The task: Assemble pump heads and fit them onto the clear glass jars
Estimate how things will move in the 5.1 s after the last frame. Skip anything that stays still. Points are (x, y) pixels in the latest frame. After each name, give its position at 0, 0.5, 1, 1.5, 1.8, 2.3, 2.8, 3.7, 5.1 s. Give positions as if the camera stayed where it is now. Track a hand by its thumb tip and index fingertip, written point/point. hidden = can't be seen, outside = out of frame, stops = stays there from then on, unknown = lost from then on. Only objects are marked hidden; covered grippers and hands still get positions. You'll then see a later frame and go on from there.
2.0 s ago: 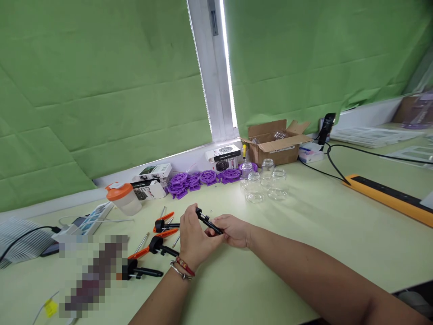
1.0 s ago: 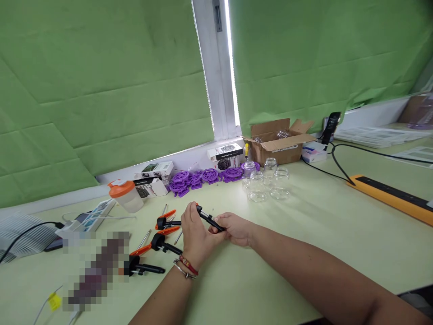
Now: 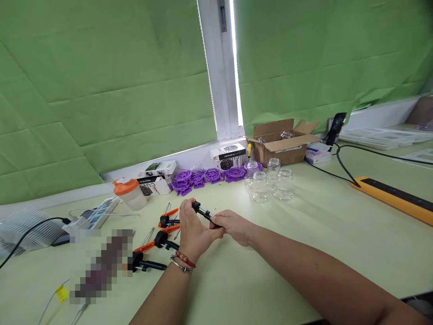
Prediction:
black pump head with orange lever: (204, 213) (205, 214) (204, 213) (206, 215) (205, 214) (208, 213) (210, 215) (210, 215) (207, 223)
left hand: (216, 228)/(196, 199) (217, 230)/(200, 199) (216, 228)/(197, 200) (214, 224)/(203, 201) (216, 226)/(201, 201) (218, 225)/(205, 204) (221, 227)/(208, 204) (221, 227)/(209, 207) (205, 213)/(204, 217)
right hand: (210, 220)/(213, 230) (210, 225)/(214, 234) (210, 221)/(215, 231) (209, 224)/(216, 232) (210, 218)/(216, 230) (210, 219)/(215, 230) (212, 219)/(217, 230) (211, 219)/(217, 231) (219, 210)/(218, 212)

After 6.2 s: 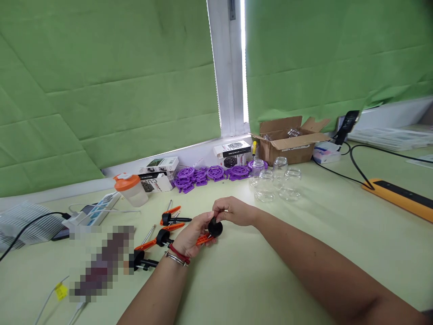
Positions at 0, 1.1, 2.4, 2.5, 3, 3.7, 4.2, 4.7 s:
left hand: (213, 212)/(217, 223) (209, 209)/(212, 222) (203, 206)/(208, 218) stops
right hand: (216, 219)/(216, 221) (222, 228)/(214, 213) (217, 224)/(212, 212) (217, 223)/(213, 213) (217, 224)/(213, 213) (215, 227)/(213, 214) (213, 220)/(213, 217) (212, 220)/(213, 217)

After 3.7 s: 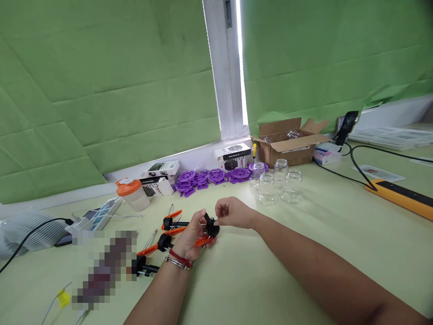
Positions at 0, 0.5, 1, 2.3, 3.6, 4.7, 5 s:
black pump head with orange lever: (212, 229) (212, 229) (212, 229) (205, 215) (207, 215) (204, 213) (200, 210)
clear glass jar: (267, 190) (267, 190) (267, 190) (267, 190) (267, 190) (254, 192) (247, 198)
left hand: (204, 208)/(210, 220) (204, 209)/(210, 220) (204, 209)/(211, 221) (207, 212)/(202, 209) (209, 217)/(207, 217) (208, 218)/(205, 210) (204, 214)/(197, 207)
right hand: (217, 230)/(214, 218) (215, 224)/(215, 220) (214, 223)/(215, 221) (222, 220)/(217, 217) (223, 219)/(219, 215) (251, 204)/(257, 182) (252, 211)/(250, 190)

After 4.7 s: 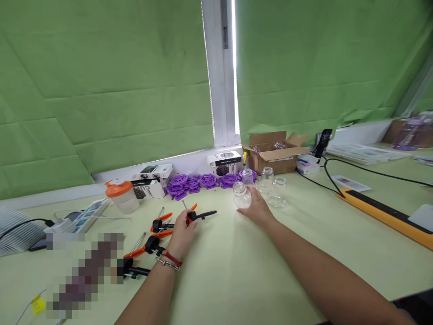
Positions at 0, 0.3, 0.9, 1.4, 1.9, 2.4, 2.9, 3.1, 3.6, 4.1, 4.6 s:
clear glass jar: (242, 197) (236, 202) (226, 216) (224, 218) (223, 217) stops
left hand: (198, 220)/(195, 213) (194, 216)/(188, 209) (202, 222)/(198, 212) stops
right hand: (239, 208)/(245, 188) (240, 215)/(239, 195) (234, 228)/(225, 204) (230, 232)/(221, 206) (229, 233)/(223, 206) (229, 234)/(225, 201) (232, 232)/(227, 203) (232, 233)/(227, 204) (231, 223)/(228, 203) (233, 205)/(229, 214) (233, 217)/(227, 202)

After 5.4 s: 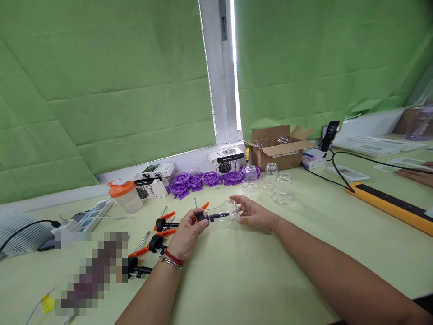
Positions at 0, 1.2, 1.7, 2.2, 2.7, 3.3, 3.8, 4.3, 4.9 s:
right hand: (238, 220)/(230, 198) (239, 199)/(232, 212) (236, 216)/(230, 198) (238, 198)/(232, 213) (237, 217)/(231, 197) (236, 204)/(235, 213) (238, 198)/(238, 219) (236, 211)/(230, 200) (237, 202)/(231, 209)

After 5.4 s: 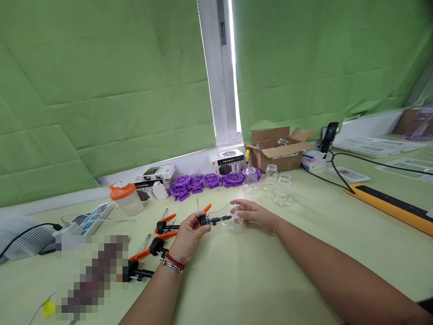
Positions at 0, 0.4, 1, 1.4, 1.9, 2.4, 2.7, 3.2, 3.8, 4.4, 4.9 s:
left hand: (211, 226)/(207, 214) (213, 228)/(208, 215) (213, 227)/(208, 214) (211, 225)/(203, 210) (204, 215)/(206, 221) (205, 214)/(204, 227) (208, 218)/(207, 226) (205, 215)/(203, 226) (206, 216)/(204, 227) (209, 218)/(206, 227) (209, 218)/(207, 227)
right hand: (237, 213)/(231, 204) (237, 208)/(234, 213) (238, 200)/(235, 218) (236, 219)/(231, 199) (236, 219)/(231, 201) (235, 218)/(230, 202) (236, 206)/(231, 208) (237, 208)/(230, 206) (236, 208)/(232, 214) (235, 204)/(233, 215) (236, 203)/(235, 216)

